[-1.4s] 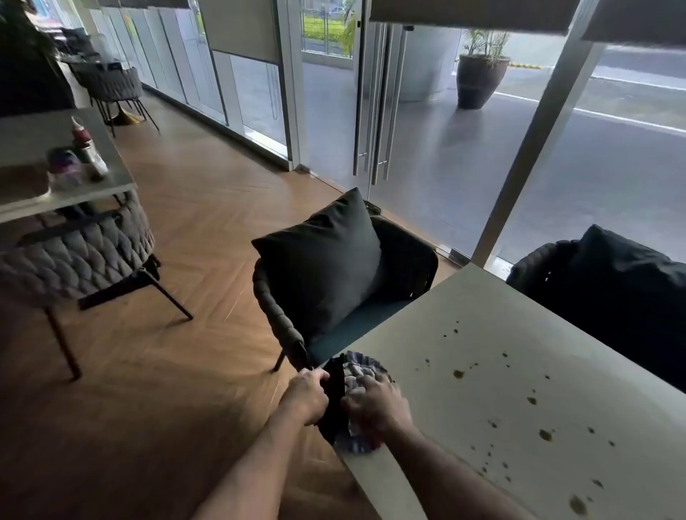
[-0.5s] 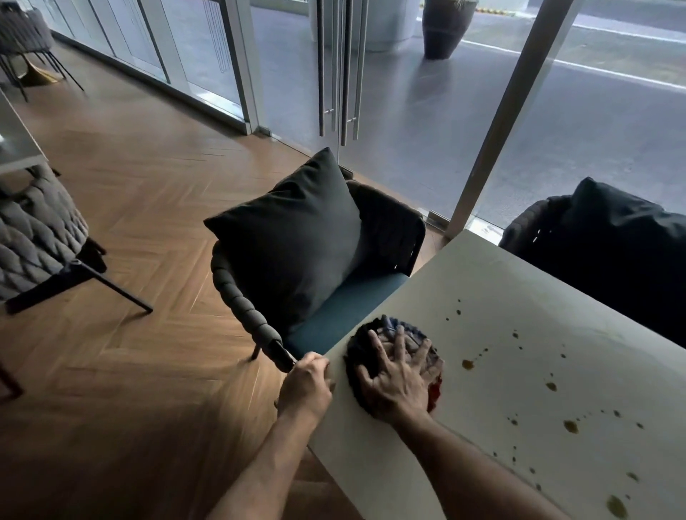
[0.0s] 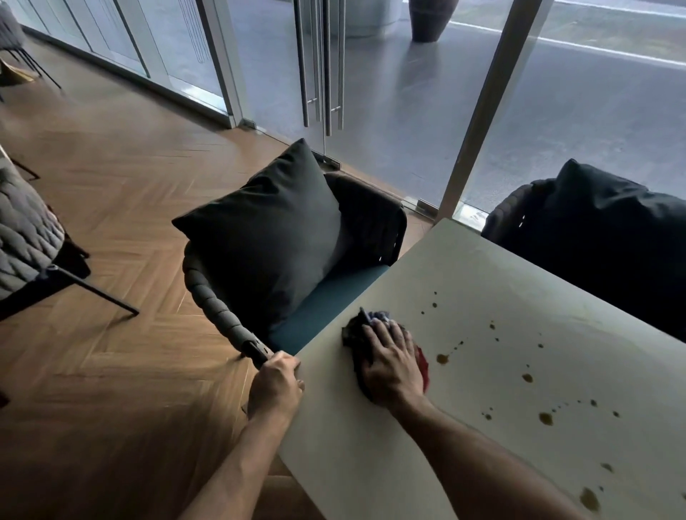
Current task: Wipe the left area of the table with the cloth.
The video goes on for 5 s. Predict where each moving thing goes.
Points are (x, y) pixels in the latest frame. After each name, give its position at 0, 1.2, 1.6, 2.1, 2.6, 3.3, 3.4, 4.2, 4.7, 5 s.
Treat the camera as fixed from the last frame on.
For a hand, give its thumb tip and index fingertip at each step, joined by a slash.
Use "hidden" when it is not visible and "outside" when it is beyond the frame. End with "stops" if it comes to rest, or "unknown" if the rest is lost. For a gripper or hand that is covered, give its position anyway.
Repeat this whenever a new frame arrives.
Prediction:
dark patterned cloth with red edge: (384, 352) (430, 304) (458, 319) (431, 330) (415, 360) (385, 450) (421, 427) (518, 430) (498, 455) (436, 509)
left hand: (301, 378)/(296, 362) (369, 350)/(355, 314) (363, 354)/(356, 313) (365, 355)/(351, 318) (352, 400)/(338, 347) (302, 403)/(300, 376) (307, 417)/(300, 386) (396, 464)/(380, 418) (376, 466)/(368, 415) (330, 456)/(337, 414)
right hand: (358, 347)/(360, 320) (404, 301)/(412, 275) (431, 310)/(438, 288) (403, 322)/(410, 298) (382, 358)/(390, 325) (356, 461)/(349, 416) (396, 427)/(393, 388) (476, 425)/(481, 381) (460, 451)/(455, 407) outside/(385, 473)

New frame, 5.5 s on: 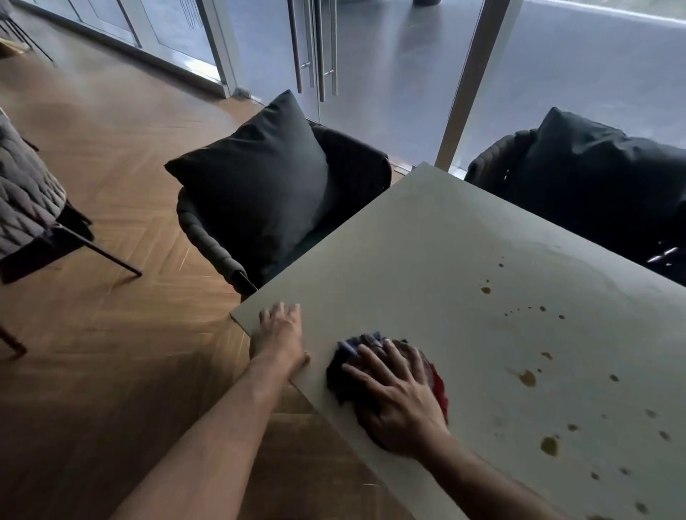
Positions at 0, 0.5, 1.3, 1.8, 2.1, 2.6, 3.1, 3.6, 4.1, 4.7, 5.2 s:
dark patterned cloth with red edge: (386, 386) (337, 368) (384, 298) (493, 257) (585, 295) (515, 335) (505, 339) (485, 337) (419, 340) (442, 388) (444, 353)
left hand: (306, 349)/(296, 301) (261, 320)/(276, 293) (310, 290)/(324, 276) (400, 262)/(407, 254) (432, 280)/(425, 260) (430, 281)/(423, 259) (429, 281)/(424, 259) (419, 283)/(418, 269) (361, 288)/(367, 276) (351, 314)/(354, 310) (379, 336)/(380, 325)
right hand: (350, 401)/(342, 360) (302, 389)/(294, 350) (354, 299)/(354, 271) (484, 244)/(483, 233) (559, 273)/(562, 262) (493, 355)/(474, 315) (471, 350)/(462, 316) (455, 342)/(446, 312) (388, 360)/(377, 323) (407, 393)/(402, 357) (430, 340)/(425, 329)

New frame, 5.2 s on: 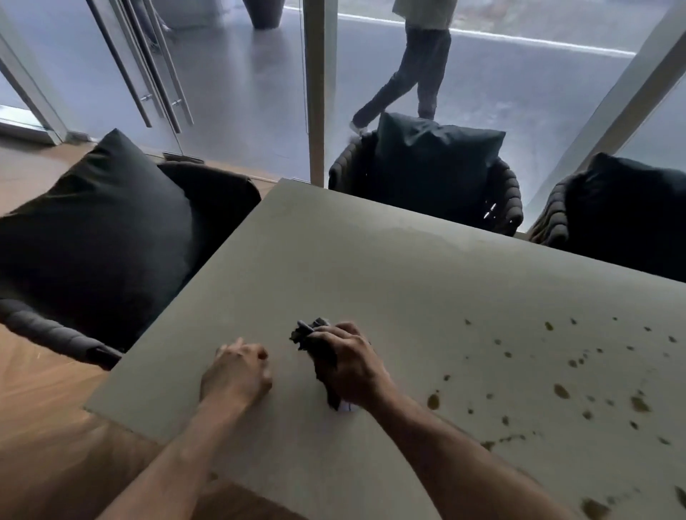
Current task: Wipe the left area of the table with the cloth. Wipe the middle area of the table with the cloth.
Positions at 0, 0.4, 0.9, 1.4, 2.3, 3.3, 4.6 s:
dark patterned cloth with red edge: (327, 358) (507, 314) (410, 384) (372, 374) (407, 415) (518, 407) (496, 331)
left hand: (267, 364)/(268, 352) (377, 351)/(363, 322) (345, 348)/(350, 323) (284, 376)/(287, 358) (245, 397)/(256, 377) (366, 376)/(366, 356) (397, 365)/(383, 326)
right hand: (311, 350)/(305, 341) (490, 291)/(487, 291) (387, 415)/(367, 376) (345, 395)/(330, 353) (378, 439)/(360, 390) (480, 413)/(472, 364) (466, 325)/(468, 294)

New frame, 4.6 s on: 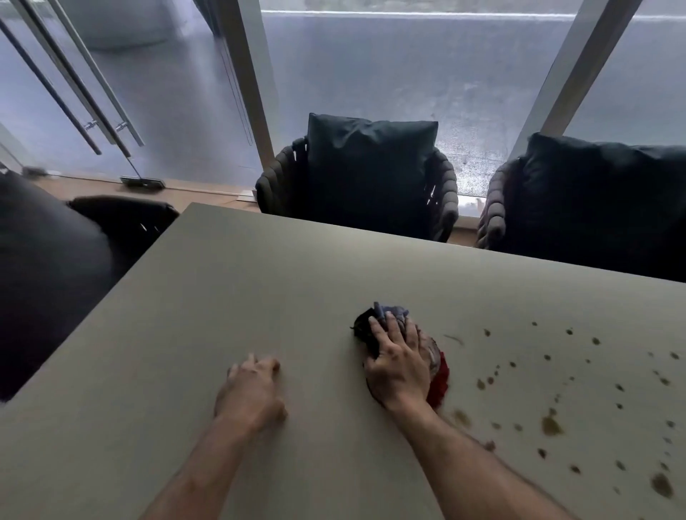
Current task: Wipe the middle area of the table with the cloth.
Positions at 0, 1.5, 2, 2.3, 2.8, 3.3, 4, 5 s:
dark patterned cloth with red edge: (400, 354) (546, 330) (512, 411) (413, 365) (437, 422) (423, 511) outside outside
left hand: (283, 409)/(276, 363) (378, 367)/(367, 328) (334, 369)/(335, 339) (280, 387)/(290, 366) (233, 439)/(249, 416) (204, 496)/(228, 463) (323, 507)/(331, 473) (337, 494)/(346, 436)
right hand: (367, 350)/(372, 314) (507, 322)/(512, 294) (480, 426)/(462, 380) (380, 372)/(374, 333) (400, 428)/(391, 380) outside/(370, 464) outside/(477, 499) outside

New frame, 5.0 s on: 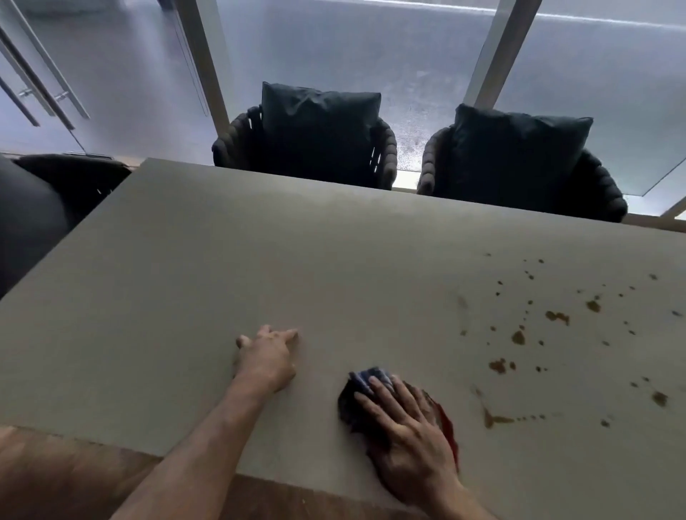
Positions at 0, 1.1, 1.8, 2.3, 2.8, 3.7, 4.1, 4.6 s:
dark patterned cloth with red edge: (394, 425) (364, 324) (282, 305) (267, 356) (294, 379) (405, 303) (453, 252) (428, 275)
left hand: (285, 361)/(293, 326) (290, 315)/(280, 288) (211, 331)/(218, 315) (181, 386)/(178, 358) (204, 380)/(213, 353) (344, 293)/(347, 275) (390, 274)/(372, 250) (381, 273)/(372, 249)
right hand: (362, 451)/(355, 403) (341, 350)/(329, 317) (264, 330)/(248, 302) (236, 370)/(228, 332) (262, 389)/(255, 344) (383, 306)/(376, 274) (431, 252)/(432, 226) (411, 286)/(399, 257)

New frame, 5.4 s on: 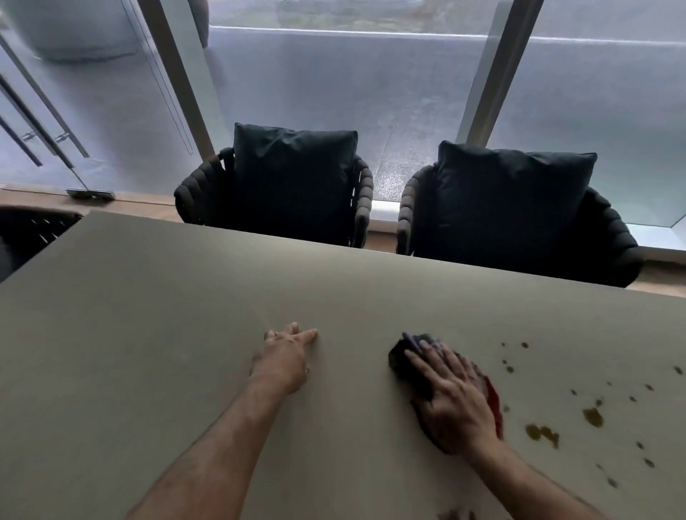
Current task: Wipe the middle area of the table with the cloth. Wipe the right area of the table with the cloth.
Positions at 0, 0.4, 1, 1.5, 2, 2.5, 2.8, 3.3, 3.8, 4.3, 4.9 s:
dark patterned cloth with red edge: (444, 388) (370, 349) (376, 414) (376, 411) (350, 494) outside outside (479, 515) outside outside outside
left hand: (306, 363)/(314, 326) (305, 362)/(314, 325) (302, 363)/(310, 330) (263, 430)/(275, 399) (260, 486)/(272, 439) (259, 494)/(274, 445) outside/(315, 478) (342, 516)/(336, 476) (305, 516)/(335, 464) (286, 513)/(293, 494) outside/(426, 507)
right hand: (413, 392)/(406, 347) (347, 359)/(337, 322) (347, 434)/(333, 389) (345, 426)/(336, 375) (318, 501)/(311, 442) outside/(301, 483) outside/(412, 491) (433, 514)/(433, 454) outside/(432, 477) outside outside

